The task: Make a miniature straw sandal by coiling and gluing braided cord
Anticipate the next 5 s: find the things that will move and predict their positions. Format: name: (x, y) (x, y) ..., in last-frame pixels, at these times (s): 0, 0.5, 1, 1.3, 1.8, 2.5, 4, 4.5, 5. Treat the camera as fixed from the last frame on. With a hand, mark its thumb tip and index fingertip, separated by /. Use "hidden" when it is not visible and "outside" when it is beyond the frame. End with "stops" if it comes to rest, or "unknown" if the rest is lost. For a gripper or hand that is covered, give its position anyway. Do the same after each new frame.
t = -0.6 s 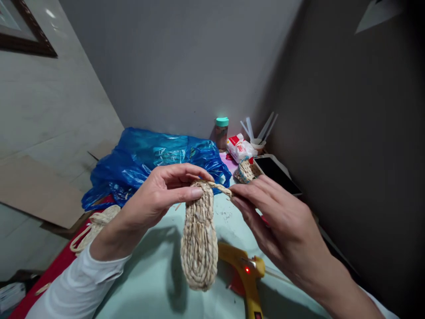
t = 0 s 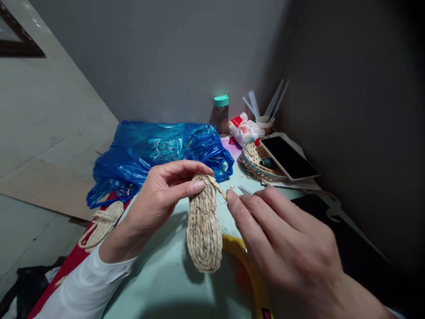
coiled straw sandal sole: (204, 225) (207, 220) (207, 216) (207, 215) (210, 210) (219, 197) (220, 205) (219, 191) (235, 227)
braided straw cord: (222, 191) (278, 198) (278, 202) (280, 204) (277, 210) hidden hidden (247, 206) (260, 247)
left hand: (210, 182)/(214, 173) (212, 182)/(215, 172) (213, 182)/(214, 173) (215, 180)/(213, 173) (213, 176)/(211, 170) (186, 151)/(191, 149) (212, 205)/(238, 169) (219, 205)/(230, 169) (236, 250)/(243, 220)
right hand: (240, 209)/(229, 193) (230, 214)/(222, 197) (232, 217)/(218, 195) (232, 219)/(217, 194) (215, 215)/(214, 191) (229, 200)/(224, 181) (230, 204)/(222, 180) (246, 190)/(241, 169) (244, 194)/(230, 192)

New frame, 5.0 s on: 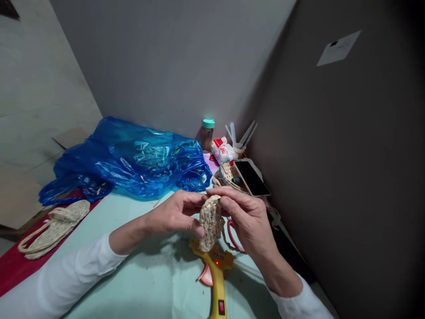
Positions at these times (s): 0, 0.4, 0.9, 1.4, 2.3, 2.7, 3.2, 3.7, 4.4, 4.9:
coiled straw sandal sole: (211, 222) (211, 227) (203, 209) (207, 199) (210, 205) (209, 208) (210, 209) (214, 180) (182, 196) (177, 198)
braided straw cord: (226, 237) (230, 247) (236, 241) hidden hidden hidden hidden hidden hidden hidden
left hand: (209, 240)/(216, 219) (206, 241)/(216, 223) (202, 227)/(217, 197) (195, 206)/(215, 176) (193, 204)/(216, 186) (194, 205)/(217, 190) (201, 206)/(220, 194) (207, 198)/(207, 196) (192, 218)/(187, 194) (183, 218)/(181, 196)
right hand: (220, 198)/(211, 195) (218, 200)/(211, 192) (247, 178)/(250, 164) (244, 184)/(234, 182) (237, 190)/(227, 181) (215, 199)/(208, 198) (216, 201)/(207, 202) (233, 186)/(226, 179) (194, 214)/(193, 196) (222, 191)/(220, 187)

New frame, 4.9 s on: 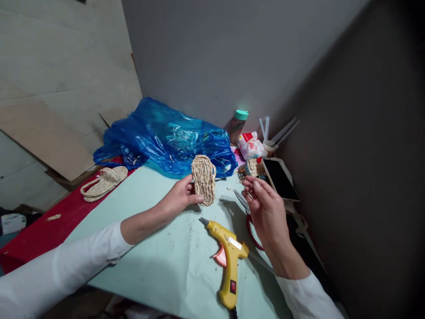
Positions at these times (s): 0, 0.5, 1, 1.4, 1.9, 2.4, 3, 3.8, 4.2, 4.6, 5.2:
coiled straw sandal sole: (203, 180) (201, 183) (203, 187) (201, 181) (179, 159) (175, 151) (185, 171) (193, 191) (194, 196) (193, 191) (189, 195)
braided straw cord: hidden hidden hidden hidden (206, 170) (212, 176) (210, 185) hidden hidden hidden (215, 183)
left hand: (207, 199)/(206, 179) (201, 200)/(205, 182) (199, 203)/(209, 187) (199, 195)/(205, 183) (177, 169)/(185, 158) (169, 159)/(179, 143) (183, 184)/(193, 169) (194, 199)/(196, 201) (195, 201)/(195, 205) (193, 193)/(201, 191) (195, 197)/(201, 189)
right hand: (252, 182)/(248, 179) (236, 189)/(240, 210) (232, 193)/(227, 191) (235, 190)/(240, 204) (246, 186)/(244, 183) (292, 176)/(289, 186) (244, 192)/(240, 193) (198, 200)/(203, 210) (199, 201)/(205, 212) (210, 193)/(209, 202) (222, 189)/(218, 192)

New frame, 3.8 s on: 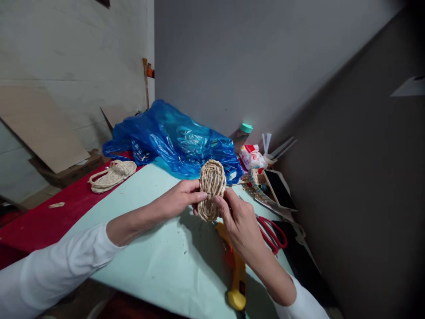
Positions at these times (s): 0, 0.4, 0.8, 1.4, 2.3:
coiled straw sandal sole: (211, 190) (209, 195) (210, 190) (208, 193) (213, 199)
left hand: (213, 197)/(213, 200) (212, 199)/(210, 204) (211, 191)/(216, 191) (215, 194)/(217, 189) (218, 202)/(223, 196)
right hand: (217, 198)/(221, 208) (215, 200)/(219, 212) (228, 193)/(224, 202) (237, 190)/(231, 194) (236, 187)/(221, 183)

